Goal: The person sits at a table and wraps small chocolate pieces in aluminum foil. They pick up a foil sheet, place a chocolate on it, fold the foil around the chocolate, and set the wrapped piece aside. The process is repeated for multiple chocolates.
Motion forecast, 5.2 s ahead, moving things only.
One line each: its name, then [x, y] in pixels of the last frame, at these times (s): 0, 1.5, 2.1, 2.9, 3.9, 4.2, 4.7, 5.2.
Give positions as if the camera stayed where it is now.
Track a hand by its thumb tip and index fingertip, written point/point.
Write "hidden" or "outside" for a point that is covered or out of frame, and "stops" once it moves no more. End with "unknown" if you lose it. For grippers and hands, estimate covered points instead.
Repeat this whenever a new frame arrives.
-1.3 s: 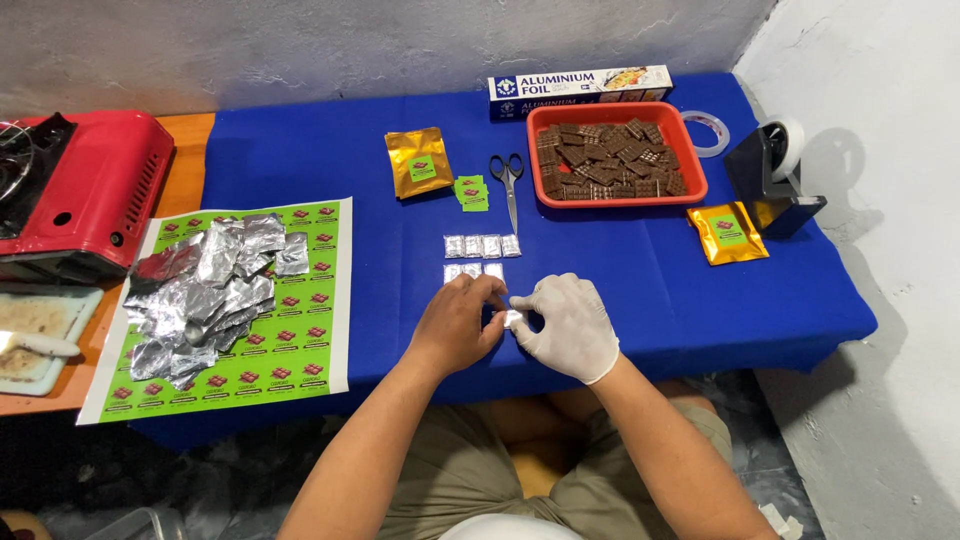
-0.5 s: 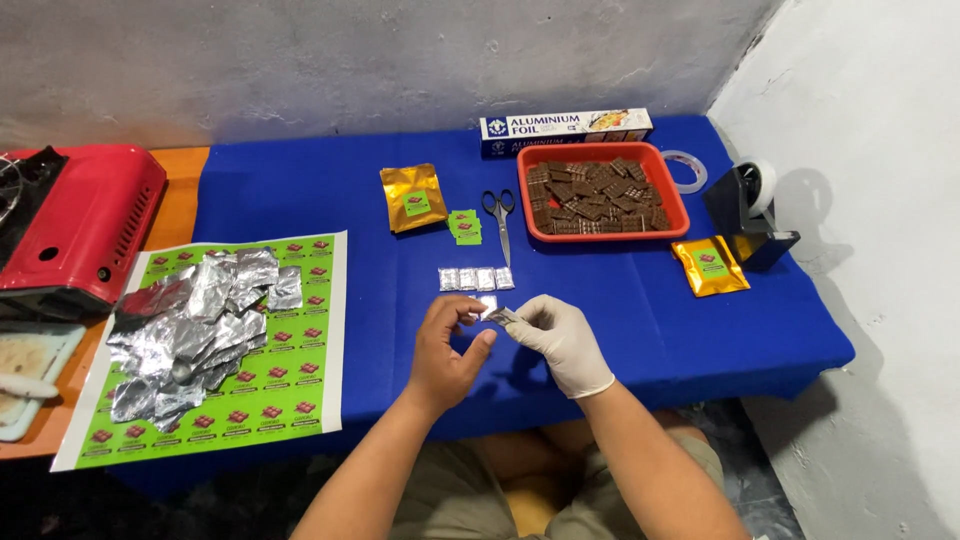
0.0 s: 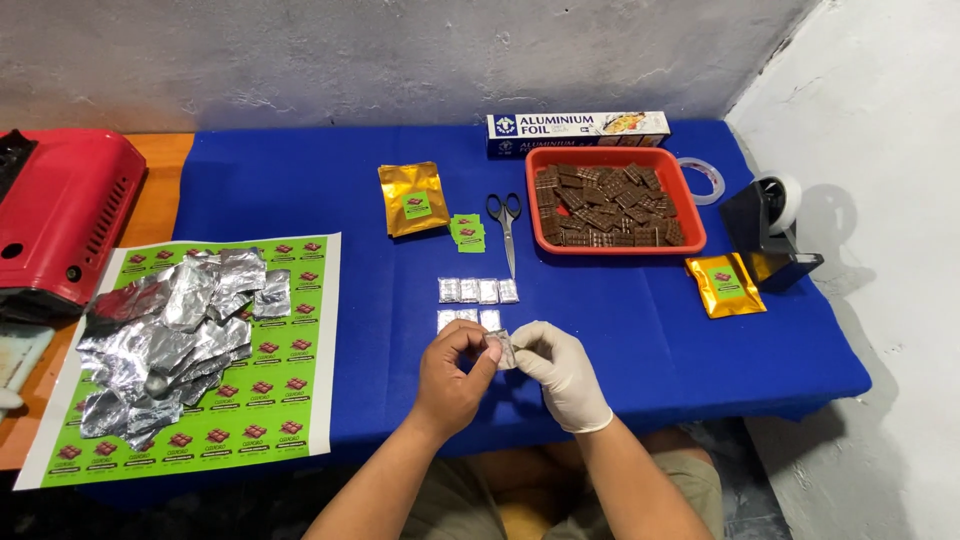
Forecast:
left hand: [498, 345]/[492, 356] [516, 361]/[511, 368] [517, 365]/[513, 372] [513, 359]/[508, 369] [517, 366]/[512, 373] [512, 358]/[507, 370] [504, 348]/[498, 361] [500, 344]/[493, 356]

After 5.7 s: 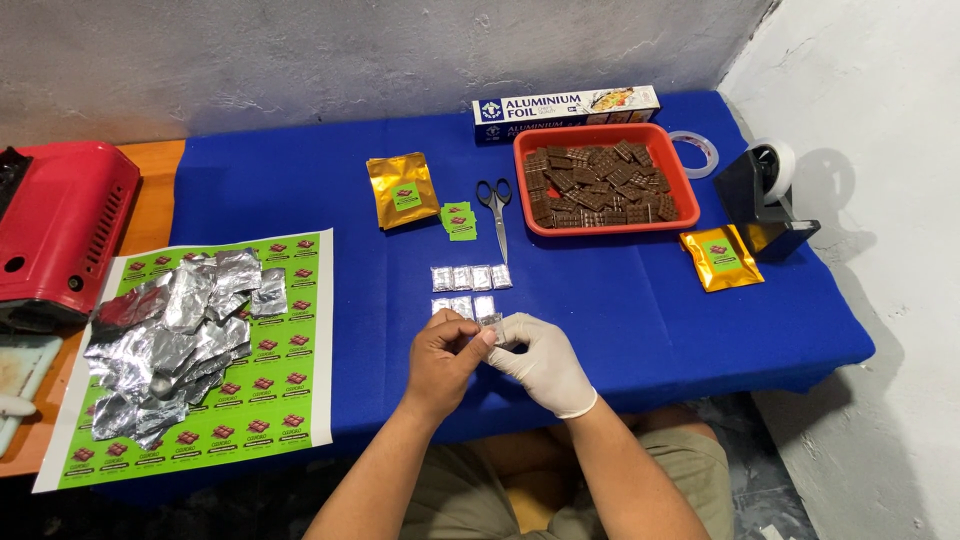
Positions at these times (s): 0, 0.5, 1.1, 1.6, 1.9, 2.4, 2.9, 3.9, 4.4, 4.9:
small foil-wrapped chocolate: [492, 330] [484, 324] [487, 331] [486, 333] [489, 335] [500, 339] [500, 344] [504, 343] [509, 345] [493, 337]
left hand: [492, 331]/[484, 341] [486, 328]/[479, 341] [491, 338]/[482, 343] [496, 342]/[491, 341] [504, 344]/[493, 346] [508, 347]/[498, 354] [512, 351]/[502, 359] [513, 350]/[504, 356] [521, 352]/[509, 358] [500, 342]/[490, 353]
right hand: [473, 349]/[488, 350] [481, 346]/[488, 347] [498, 333]/[502, 340] [507, 323]/[502, 321] [499, 324]/[499, 334] [501, 327]/[505, 337] [499, 330]/[502, 338] [501, 324]/[504, 331] [499, 325]/[504, 338] [497, 339]/[493, 320]

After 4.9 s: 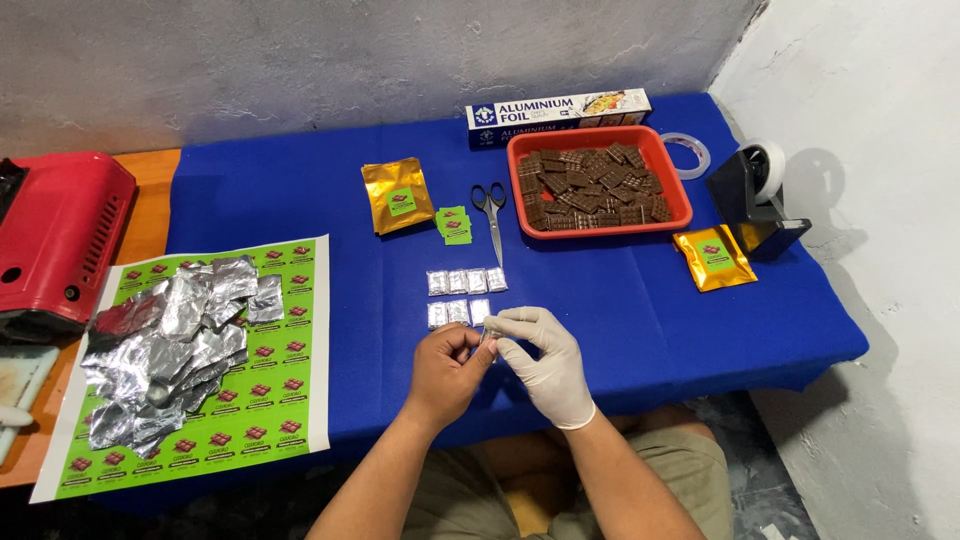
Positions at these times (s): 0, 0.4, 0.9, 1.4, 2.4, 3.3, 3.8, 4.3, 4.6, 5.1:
left hand: [496, 343]/[487, 354] [499, 343]/[491, 353] [499, 347]/[490, 357] [500, 345]/[492, 354] [500, 344]/[492, 353] [503, 353]/[494, 363] [510, 341]/[509, 337] [504, 353]/[500, 317] [498, 342]/[501, 317] [495, 349]/[479, 291]
right hand: [493, 339]/[489, 321] [493, 337]/[490, 326] [490, 340]/[488, 323] [499, 332]/[497, 319] [496, 329]/[497, 334] [492, 334]/[492, 340] [511, 325]/[506, 296] [504, 339]/[504, 292] [498, 343]/[497, 291] [499, 328]/[498, 324]

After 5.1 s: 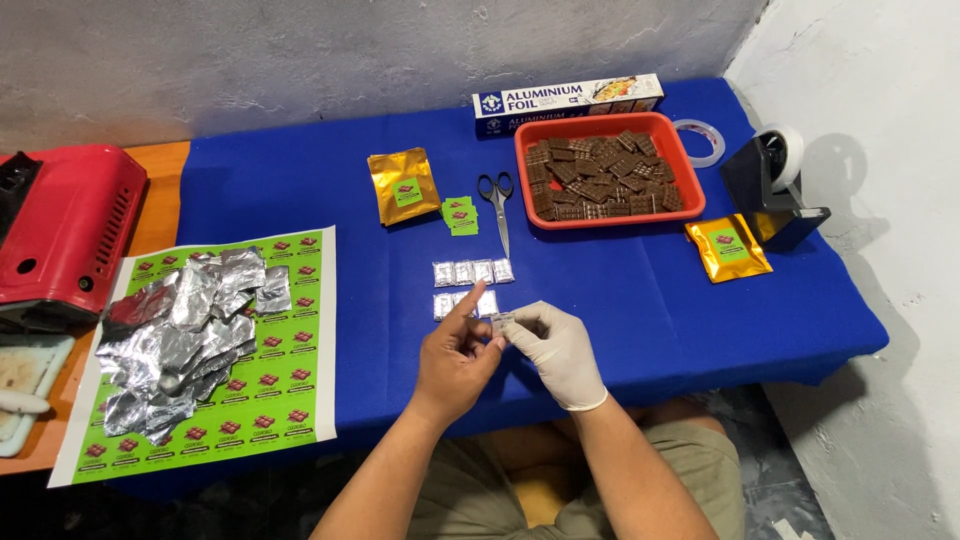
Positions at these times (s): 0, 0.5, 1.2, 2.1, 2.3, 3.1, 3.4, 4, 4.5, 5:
small foil-wrapped chocolate: [501, 326] [502, 337] [501, 342] [514, 341] [512, 342] [514, 341] [510, 343] [505, 337] [499, 323] [505, 328]
left hand: [499, 345]/[483, 285] [503, 352]/[485, 295] [503, 357]/[488, 299] [508, 351]/[493, 302] [505, 351]/[489, 303] [508, 353]/[493, 306] [506, 354]/[493, 306] [501, 346]/[484, 302] [495, 327]/[495, 314] [490, 340]/[496, 310]
right hand: [504, 324]/[503, 319] [495, 328]/[494, 319] [496, 335]/[491, 323] [519, 307]/[503, 305] [503, 325]/[496, 310] [504, 319]/[500, 310] [496, 327]/[499, 313] [502, 320]/[503, 304] [513, 302]/[496, 304] [503, 333]/[507, 289]

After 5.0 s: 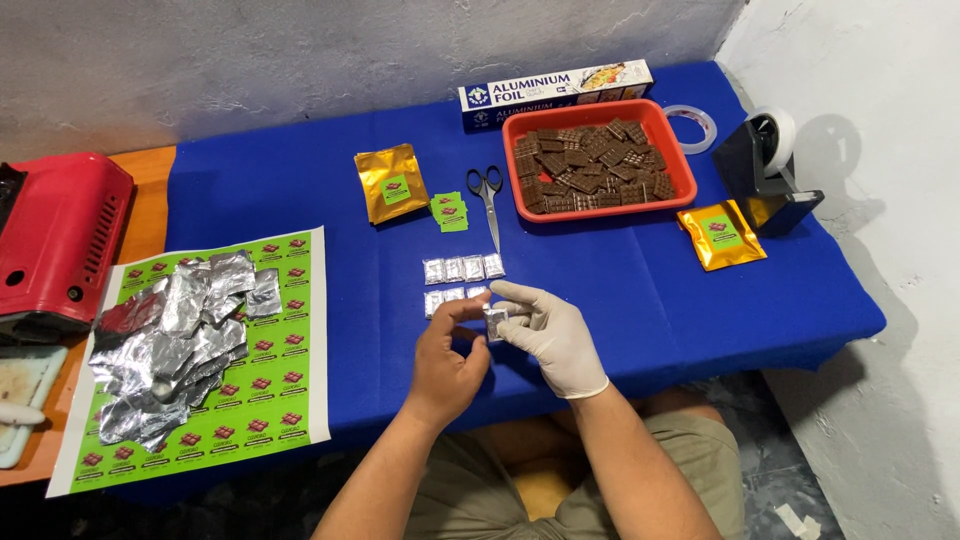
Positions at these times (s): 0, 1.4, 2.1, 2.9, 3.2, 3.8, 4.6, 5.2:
left hand: [481, 336]/[486, 307] [503, 345]/[498, 315] [484, 319]/[483, 312] [480, 317]/[482, 311] [485, 318]/[484, 321] [485, 319]/[484, 308] stops
right hand: [495, 329]/[498, 284] [496, 331]/[511, 265] [477, 332]/[484, 293] stops

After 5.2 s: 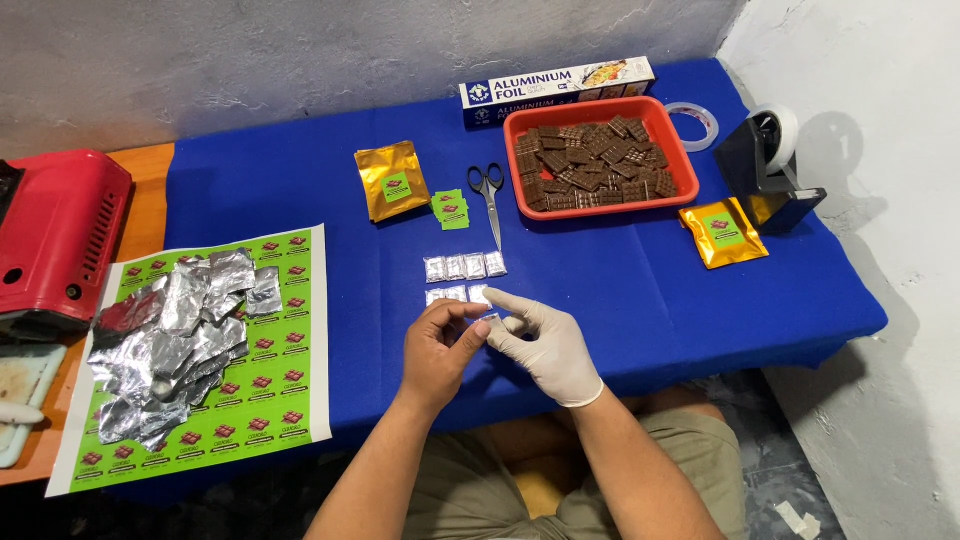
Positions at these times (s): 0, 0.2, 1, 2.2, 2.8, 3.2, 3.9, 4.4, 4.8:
left hand: [492, 322]/[486, 311] [486, 324]/[480, 322] [488, 328]/[480, 332] [488, 329]/[478, 333] [492, 332]/[483, 320] [480, 327]/[463, 289] [482, 338]/[461, 290] [489, 345]/[468, 294] [489, 347]/[470, 292]
right hand: [483, 332]/[488, 296] [485, 332]/[490, 294] [493, 332]/[494, 285] [496, 330]/[490, 290] [485, 329]/[491, 291] [491, 335]/[487, 290] [476, 353]/[481, 286] stops

